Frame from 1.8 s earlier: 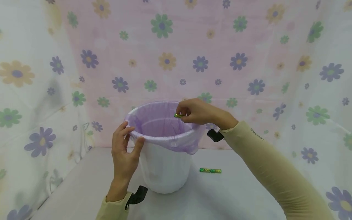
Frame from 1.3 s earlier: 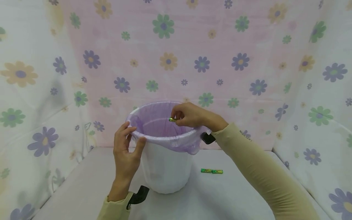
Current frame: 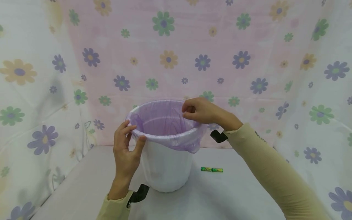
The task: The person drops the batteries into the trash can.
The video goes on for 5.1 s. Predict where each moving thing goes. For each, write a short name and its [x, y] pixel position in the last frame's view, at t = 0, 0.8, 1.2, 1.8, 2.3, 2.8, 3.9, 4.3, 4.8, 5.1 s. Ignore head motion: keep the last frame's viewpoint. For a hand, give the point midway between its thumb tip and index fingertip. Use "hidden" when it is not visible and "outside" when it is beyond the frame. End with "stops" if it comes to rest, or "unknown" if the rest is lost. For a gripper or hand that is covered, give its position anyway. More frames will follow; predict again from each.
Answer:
green and yellow battery: [217, 170] [217, 170] [217, 170] [217, 170] [217, 170] [217, 170] [217, 172] [219, 163] [220, 139] [216, 122]
right hand: [180, 115] [211, 131] [211, 146] [210, 164] [211, 170] [210, 172] [212, 173] [215, 165] [215, 143] [212, 125]

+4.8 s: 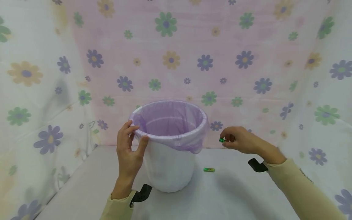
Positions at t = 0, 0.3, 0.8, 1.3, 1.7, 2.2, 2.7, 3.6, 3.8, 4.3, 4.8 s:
green and yellow battery: [222, 140] [219, 122] [195, 113] [181, 114] [177, 118] hidden hidden hidden hidden hidden hidden
right hand: [218, 143] [215, 125] [192, 115] [177, 117] [175, 119] [175, 119] [184, 114] [211, 135] [212, 141] [208, 157] [204, 166]

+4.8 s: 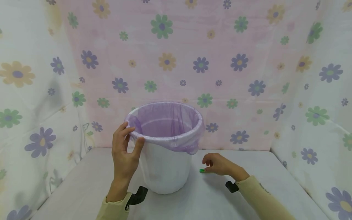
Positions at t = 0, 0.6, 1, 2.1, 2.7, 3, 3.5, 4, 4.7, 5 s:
green and yellow battery: [204, 170] [203, 171] [203, 172] [205, 169] [213, 156] [216, 147] [213, 127] [185, 118] [168, 122] [167, 122]
right hand: [200, 167] [199, 171] [199, 173] [202, 171] [210, 159] [214, 149] [210, 128] [183, 119] [166, 124] [165, 124]

